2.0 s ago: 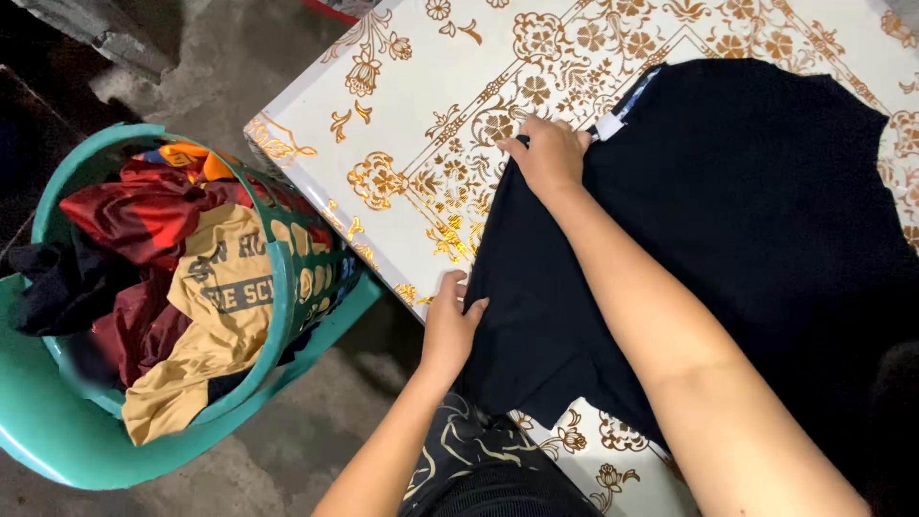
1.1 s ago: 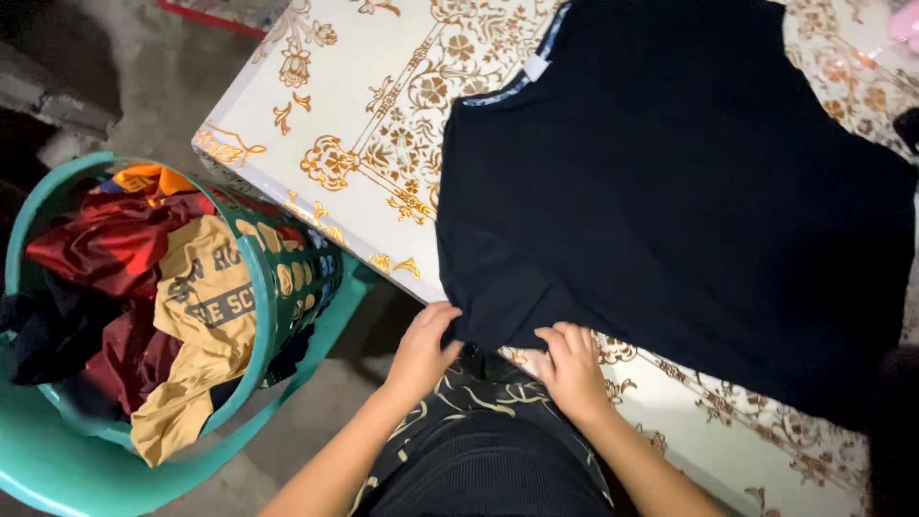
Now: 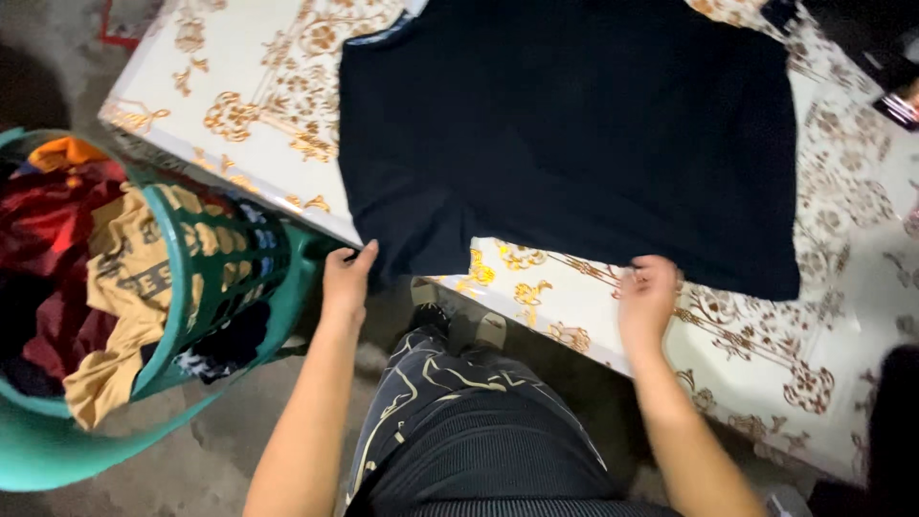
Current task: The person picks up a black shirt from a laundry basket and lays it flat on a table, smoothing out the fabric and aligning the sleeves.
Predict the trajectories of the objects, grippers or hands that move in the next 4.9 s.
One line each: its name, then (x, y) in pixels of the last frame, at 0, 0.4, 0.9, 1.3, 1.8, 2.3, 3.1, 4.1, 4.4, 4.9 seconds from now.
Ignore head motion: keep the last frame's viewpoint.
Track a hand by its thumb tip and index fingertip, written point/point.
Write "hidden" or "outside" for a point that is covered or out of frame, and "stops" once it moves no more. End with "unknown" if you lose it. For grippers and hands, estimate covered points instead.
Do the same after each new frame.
black T-shirt: (567, 115) (601, 121) (624, 121) (623, 157) (614, 181) (593, 158) (583, 148) (565, 108) (572, 115) (578, 111)
left hand: (368, 246)/(355, 250) (365, 233)/(366, 241) (359, 252)/(349, 212) (355, 204)/(344, 201) (589, 186)/(585, 156) (542, 115)/(533, 89) (520, 4)/outside outside outside outside
right hand: (628, 276)/(639, 266) (762, 286)/(799, 296) (790, 317)/(810, 321) (801, 363)/(819, 363) (751, 251)/(786, 237) (745, 237)/(774, 233) (770, 86)/(790, 80) outside outside outside

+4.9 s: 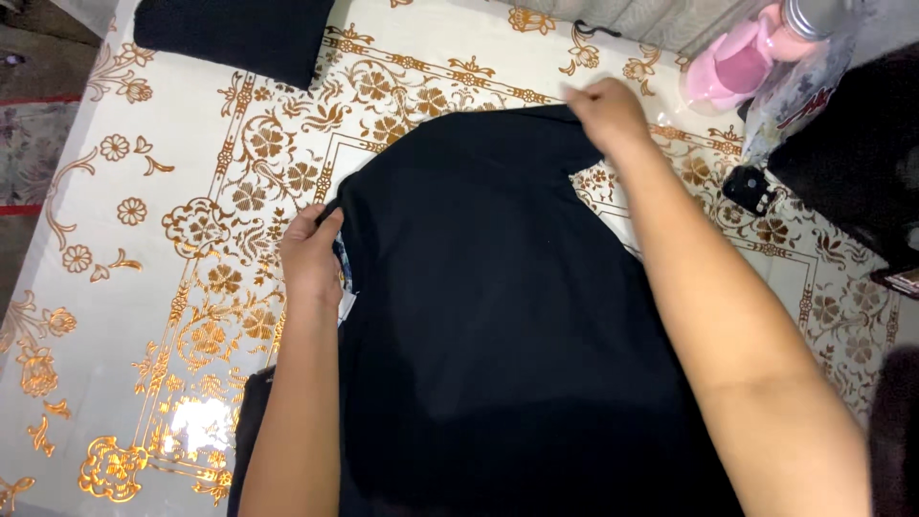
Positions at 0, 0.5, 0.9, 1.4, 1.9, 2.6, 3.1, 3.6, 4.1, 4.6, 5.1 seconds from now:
black T-shirt: (510, 381) (501, 366) (509, 362) (508, 368) (509, 368) (509, 367) (495, 372) (485, 357) (501, 372) (503, 383) (502, 389)
left hand: (336, 213)/(327, 207) (316, 213)/(301, 200) (305, 198)/(289, 192) (341, 178)/(328, 165) (452, 166)/(458, 157) (445, 175)/(443, 143) (395, 179)/(388, 174) (326, 121)/(316, 125) (374, 140)/(371, 108) (477, 155)/(467, 123) (485, 152)/(465, 108)
right hand: (568, 92)/(585, 100) (567, 27)/(568, 29) outside (541, 67)/(545, 50) (556, 59)/(560, 34) (555, 101)/(568, 86) (540, 73)/(547, 66) outside (570, 66)/(563, 49) (532, 90)/(542, 94) (570, 118)/(579, 102)

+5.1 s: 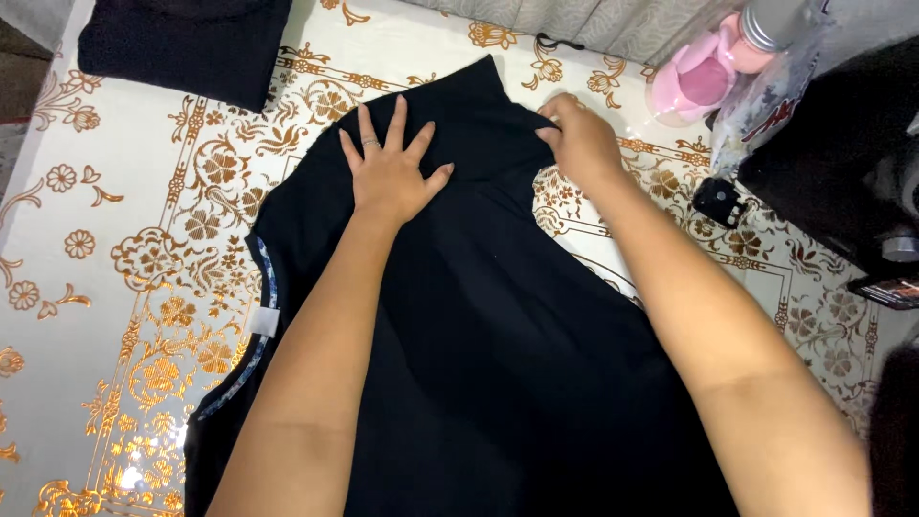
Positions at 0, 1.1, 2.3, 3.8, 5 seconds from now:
black T-shirt: (481, 409) (493, 399) (515, 431) (477, 405) (528, 426)
left hand: (452, 169)/(430, 125) outside outside/(602, 484) (566, 426)/(568, 392) (614, 292)/(609, 264)
right hand: (536, 131)/(545, 115) (753, 511)/(795, 515) (787, 480)/(807, 463) (639, 392)/(617, 391) (720, 481)/(705, 471)

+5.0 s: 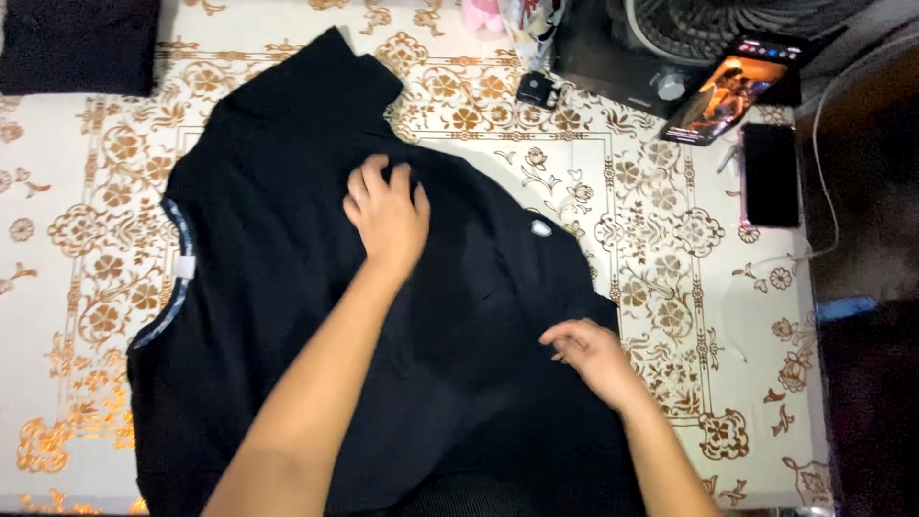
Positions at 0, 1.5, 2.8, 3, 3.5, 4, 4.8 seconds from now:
black T-shirt: (395, 330) (422, 302) (415, 295) (415, 294) (418, 302) (420, 308) (394, 300)
left hand: (420, 192)/(406, 169) (322, 69)/(329, 81) (161, 324)/(133, 326) (156, 416)/(141, 443) (155, 440)/(151, 462) (121, 456)/(134, 452) (136, 379)/(109, 380)
right hand: (557, 341)/(547, 337) (717, 175)/(720, 162) (650, 282)/(657, 273) (635, 370)/(653, 368) (695, 449)/(704, 458) (659, 463)/(662, 463) (431, 232)/(431, 227)

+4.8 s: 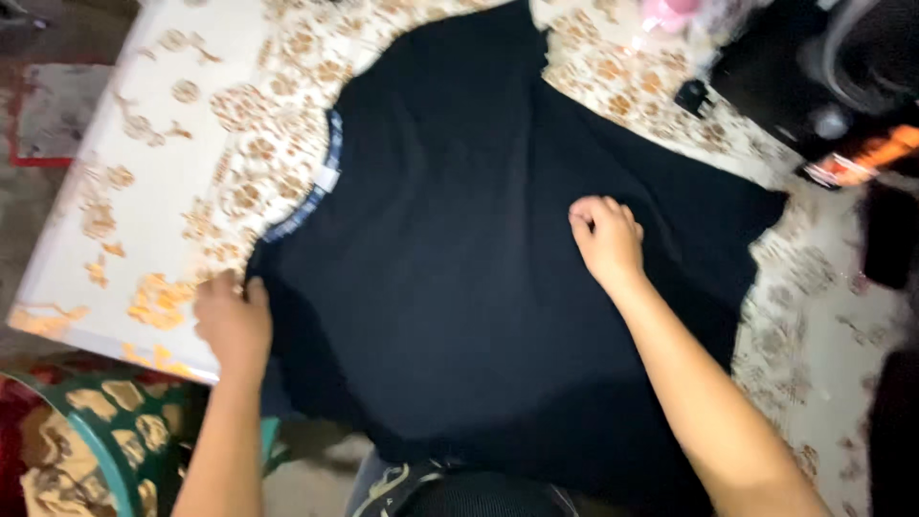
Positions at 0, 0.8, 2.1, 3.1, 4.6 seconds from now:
black T-shirt: (510, 273) (484, 234) (457, 193) (483, 206) (500, 237)
left hand: (257, 279)/(232, 273) (304, 80)/(292, 77) (304, 83)/(298, 73) (237, 272)/(230, 276) (669, 223)/(662, 214)
right hand: (577, 217)/(578, 212) (541, 18)/(554, 23) unknown

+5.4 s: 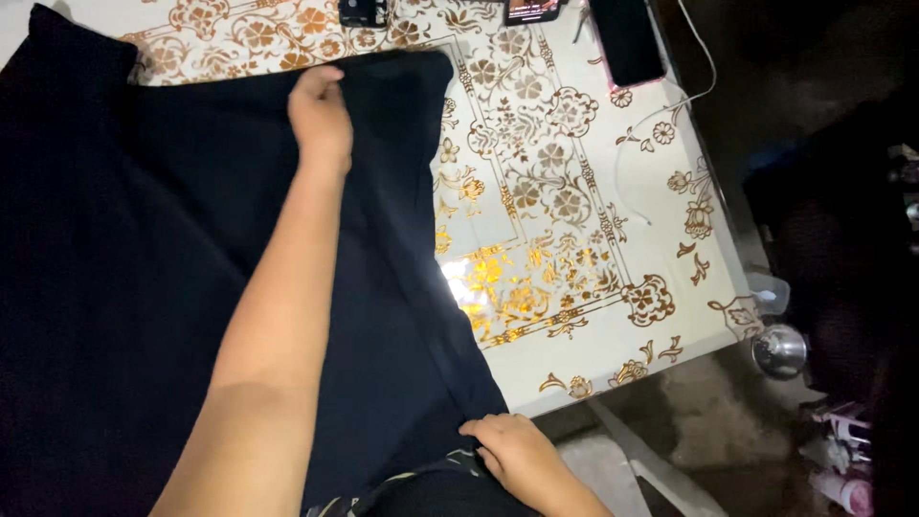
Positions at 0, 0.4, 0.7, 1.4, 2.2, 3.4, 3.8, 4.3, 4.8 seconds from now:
black T-shirt: (201, 309) (191, 302) (196, 305) (205, 311) (244, 279) (258, 273) (258, 276) (259, 280) (264, 270)
left hand: (340, 87)/(344, 73) (361, 126)/(336, 103) (369, 122)/(364, 102) (364, 3)/(350, 7) outside (392, 2)/outside (383, 7)/(385, 6) (411, 22)/(418, 22) (424, 57)/(446, 56)
right hand: (480, 451)/(465, 429) (441, 444)/(442, 405) (440, 420)/(457, 406) (489, 407)/(504, 418) (542, 385)/(542, 376) (540, 446)/(554, 436) (541, 442)/(557, 426) (559, 433)/(557, 439) (545, 423)/(549, 415)

